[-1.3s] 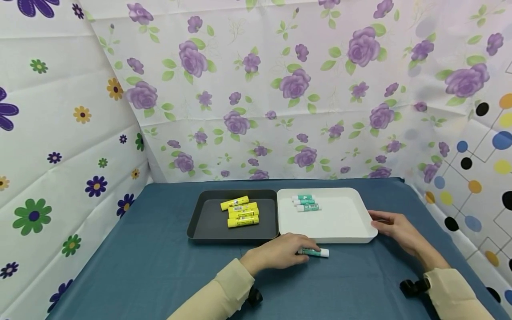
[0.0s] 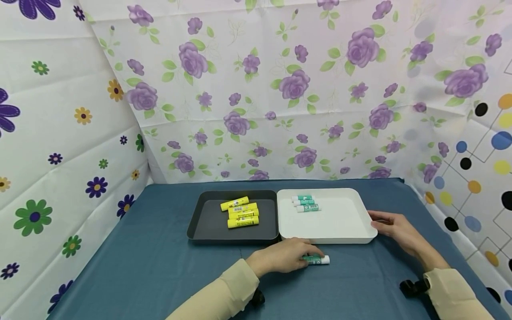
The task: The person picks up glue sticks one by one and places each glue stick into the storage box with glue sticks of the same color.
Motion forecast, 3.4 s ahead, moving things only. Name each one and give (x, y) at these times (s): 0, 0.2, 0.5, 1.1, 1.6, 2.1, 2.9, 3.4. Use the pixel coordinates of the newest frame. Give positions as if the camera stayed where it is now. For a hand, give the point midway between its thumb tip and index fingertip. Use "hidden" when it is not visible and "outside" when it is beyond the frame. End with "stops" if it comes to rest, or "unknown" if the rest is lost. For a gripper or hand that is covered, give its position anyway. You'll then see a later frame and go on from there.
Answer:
green and white glue stick: (315, 260) (317, 261) (319, 255) (315, 224) (312, 207) (312, 204) (313, 208) (312, 211)
left hand: (313, 258) (314, 258) (315, 252) (311, 222) (309, 204) (308, 202) (310, 205) (307, 207)

